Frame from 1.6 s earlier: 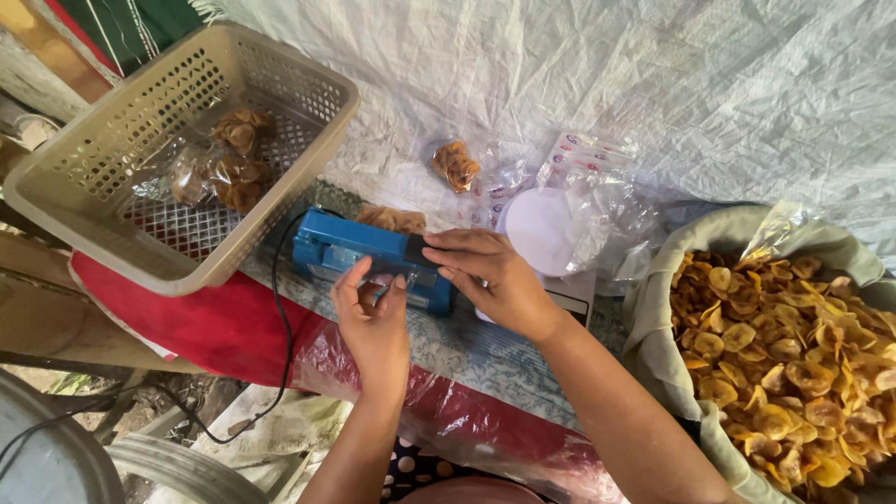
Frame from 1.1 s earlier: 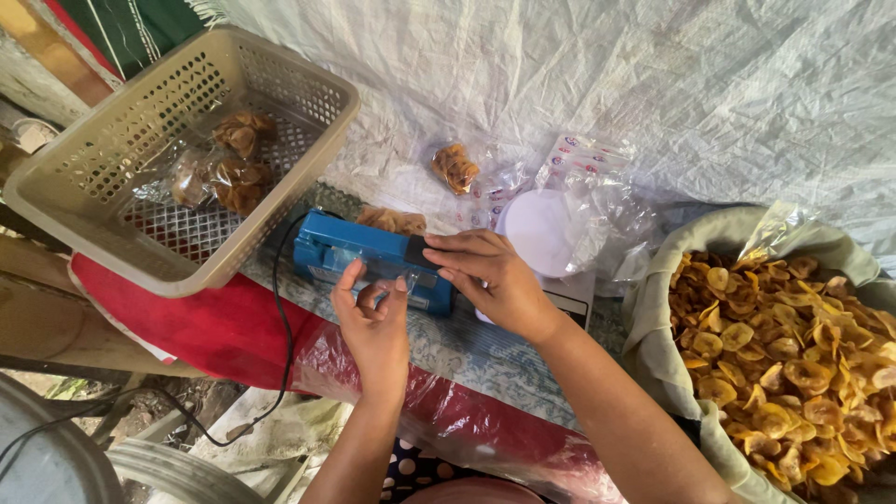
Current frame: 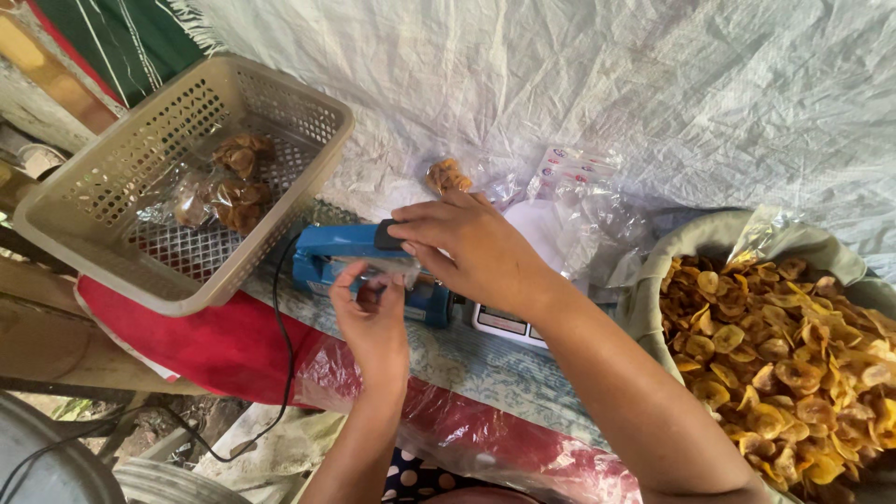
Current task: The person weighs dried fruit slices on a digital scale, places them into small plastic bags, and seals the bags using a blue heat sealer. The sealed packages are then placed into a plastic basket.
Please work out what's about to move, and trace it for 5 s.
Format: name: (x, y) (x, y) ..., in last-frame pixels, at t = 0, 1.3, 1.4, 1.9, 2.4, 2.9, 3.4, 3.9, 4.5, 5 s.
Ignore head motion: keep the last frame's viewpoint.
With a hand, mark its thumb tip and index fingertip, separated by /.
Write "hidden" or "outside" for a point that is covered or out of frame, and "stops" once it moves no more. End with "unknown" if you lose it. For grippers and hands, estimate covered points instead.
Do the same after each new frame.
small clear bag of dried fruit slices: (384, 269) (400, 238) (401, 238) (402, 238) (400, 240) (388, 271) (453, 259) (553, 257) (540, 267) (495, 242)
blue heat sealer with hinged arm: (370, 262) (372, 268) (372, 268) (373, 267) (373, 267) (374, 262) (396, 266) stops
left hand: (400, 278)/(365, 264) (408, 292)/(372, 277) (412, 290)/(379, 275) (414, 296)/(386, 277) (410, 292)/(385, 276) (405, 280)/(381, 270) (482, 252)/(455, 233) (554, 233)/(541, 212) (552, 253)/(549, 251) (497, 199)/(501, 194)
right hand: (419, 255)/(397, 235) (439, 287)/(424, 260) (438, 288)/(424, 262) (438, 288)/(425, 262) (438, 291)/(425, 263) (423, 261)/(412, 235) (488, 297)/(491, 229) (568, 254)/(554, 237) (568, 255)/(553, 251) (589, 253)/(555, 244)

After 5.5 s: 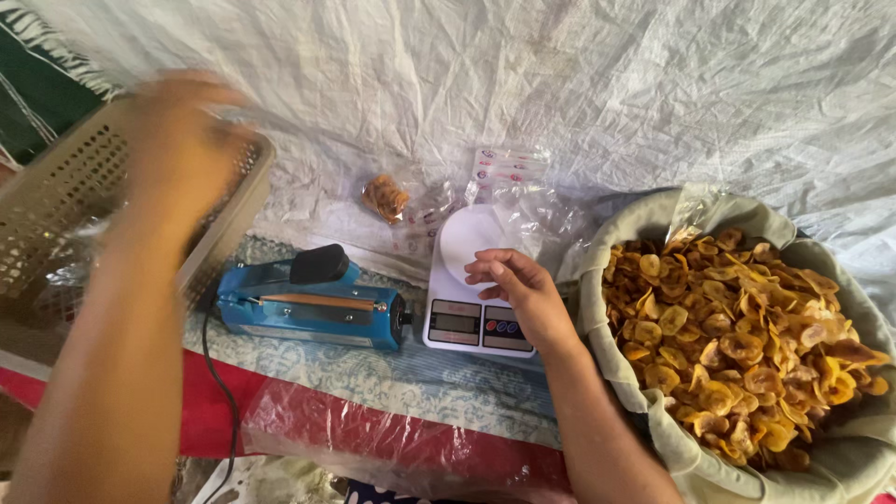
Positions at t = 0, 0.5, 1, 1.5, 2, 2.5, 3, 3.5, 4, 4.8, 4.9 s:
small clear bag of dried fruit slices: (278, 254) (132, 246) stops
small clear bag of dried fruit slices: (385, 196) (392, 200) (514, 251) (520, 277) (550, 265) (533, 256) (499, 255) (502, 253) (502, 263) (454, 240) (416, 246)
left hand: (246, 134)/(238, 106) (386, 190)/(380, 186) (518, 230)/(527, 218) (517, 275)/(551, 256) (530, 242)/(528, 240) (498, 223)/(504, 231) (462, 218)/(474, 216) (467, 226)/(476, 224) (469, 229)/(481, 221) (418, 324)/(406, 291) (401, 347)/(393, 313)
right hand: (495, 266)/(480, 259) (490, 274)/(479, 268) (533, 249)/(543, 214) (537, 252)/(538, 233) (591, 238)/(585, 226) (577, 227)/(566, 227) (542, 244)/(540, 226) (527, 258)/(528, 244) (535, 238)/(529, 231) (450, 229)/(442, 213) (415, 242)/(405, 217)

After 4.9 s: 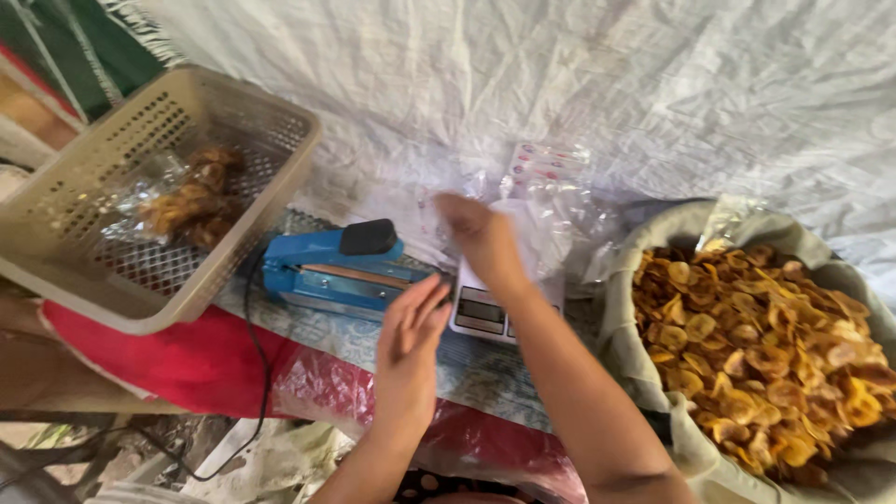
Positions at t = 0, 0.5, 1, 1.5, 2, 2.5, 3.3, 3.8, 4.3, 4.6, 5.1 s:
small clear bag of dried fruit slices: (451, 228) (349, 286) (350, 281) (345, 288) (337, 278) (360, 278) (355, 243) (358, 242) (360, 243) (361, 243) (352, 277)
left hand: (435, 319)/(427, 287) (348, 314)/(342, 290) (373, 310)/(344, 289) (386, 313)/(345, 289) (390, 305)/(333, 283) (389, 303)/(325, 280) (386, 304)/(348, 284) (377, 302)/(331, 280) (378, 299)/(330, 276) (379, 299)/(332, 277) (377, 293)/(328, 269)
right hand: (449, 224)/(442, 200) (383, 315)/(355, 301) (391, 317)/(366, 278) (364, 301)/(338, 269) (357, 292)/(324, 266) (374, 262)/(349, 222) (395, 285)/(379, 257) (399, 287)/(383, 259) (398, 289)/(384, 259) (399, 286)/(385, 259) (378, 262)/(362, 234)

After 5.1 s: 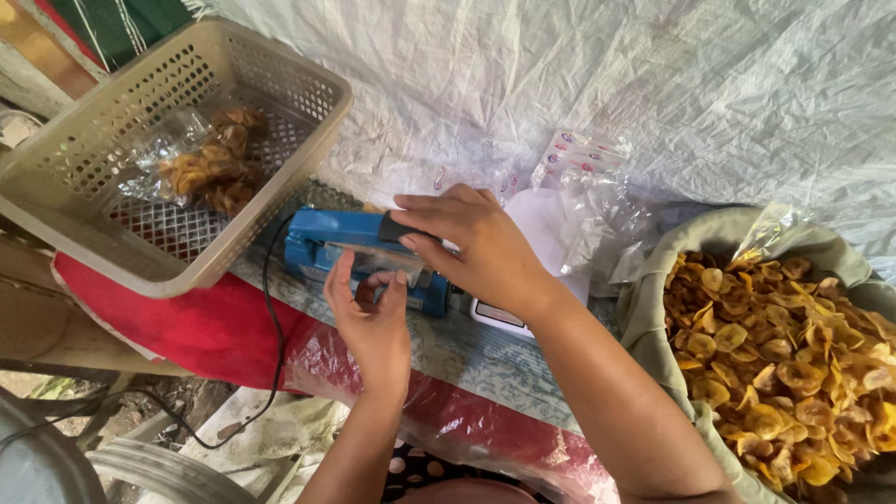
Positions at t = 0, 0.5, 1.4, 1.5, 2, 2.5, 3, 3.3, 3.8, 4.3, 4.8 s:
small clear bag of dried fruit slices: (378, 259) (383, 257) (526, 239) (539, 240) (550, 252) (546, 253) (543, 255) (538, 253) (531, 269) (526, 267) (534, 246)
left hand: (403, 278)/(354, 248) (408, 267)/(357, 245) (521, 240)/(506, 213) (533, 230)/(529, 215) (546, 232)/(544, 222) (542, 235)/(544, 227) (539, 234)/(540, 221) (517, 216)/(529, 221) (511, 216)/(522, 224) (508, 217)/(520, 227) (483, 254)/(475, 229)
right hand: (414, 247)/(399, 216) (453, 272)/(444, 212) (566, 227)/(546, 218) (581, 233)/(554, 216) (563, 245)/(552, 226) (565, 242)/(551, 230) (561, 246)/(547, 234) (576, 248)/(565, 230) (596, 233)/(569, 241) (587, 232)/(570, 227) (557, 208)/(543, 199)

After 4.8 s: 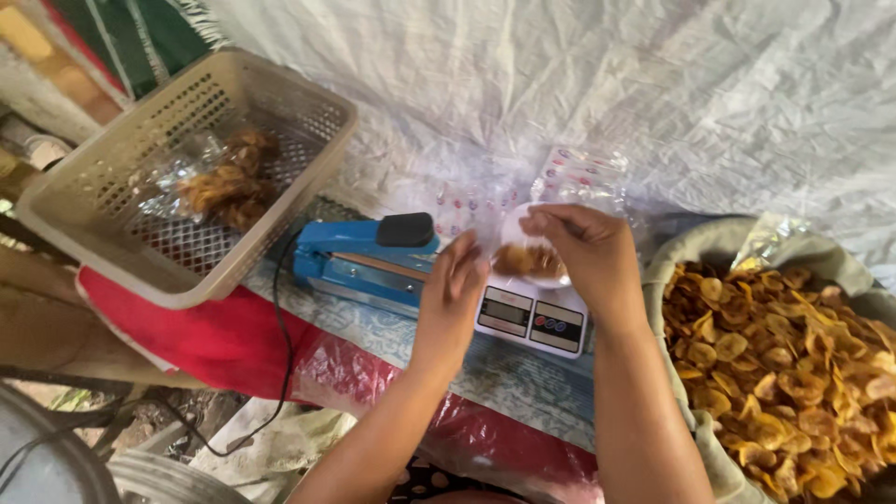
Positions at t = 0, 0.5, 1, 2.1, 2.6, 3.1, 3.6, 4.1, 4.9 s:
small clear bag of dried fruit slices: (526, 258) (367, 271) (382, 274) (387, 277) (387, 279) (385, 277) (380, 273) (387, 238) (389, 237)
left hand: (478, 265)/(471, 242) (374, 303)/(367, 278) (389, 291)/(373, 273) (396, 289)/(351, 262) (395, 291)/(350, 262) (396, 290)/(351, 262) (398, 291)/(351, 263) (401, 289)/(349, 260) (380, 290)/(381, 290)
right hand: (547, 220)/(534, 213) (400, 290)/(379, 268) (431, 328)/(404, 293) (483, 305)/(481, 289) (475, 313)/(475, 300) (472, 310)/(475, 295) (422, 256)/(413, 212) (439, 282)/(434, 249) (440, 285)/(428, 258)

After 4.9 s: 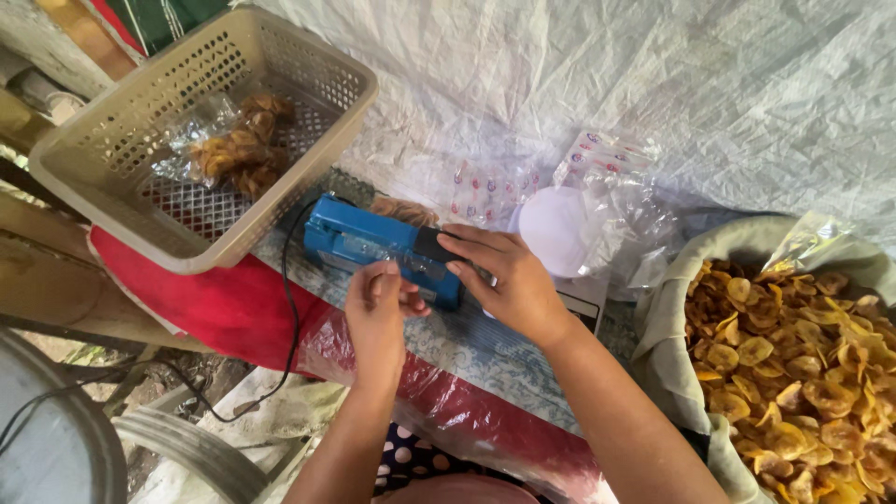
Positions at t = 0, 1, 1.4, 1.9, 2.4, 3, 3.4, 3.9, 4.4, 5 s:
small clear bag of dried fruit slices: (402, 214) (402, 215) (402, 214) (492, 263) (580, 259) (570, 263) (609, 254) (271, 78) (372, 124) (372, 124)
left hand: (389, 269)/(391, 269) (406, 260)/(410, 271) (404, 259)/(408, 268) (484, 243)/(488, 255) (577, 226)/(563, 200) (566, 240)/(567, 237) (598, 236)/(601, 225) (231, 6)/outside (664, 243)/(682, 200) (671, 252)/(682, 226)
right hand: (452, 269)/(442, 239) (450, 270)/(442, 239) (448, 266)/(438, 232) (505, 282)/(510, 217) (590, 248)/(571, 224) (583, 247)/(560, 230) (639, 274)/(563, 246) (599, 233)/(571, 225) (696, 250)/(718, 210) (874, 258)/(866, 253)

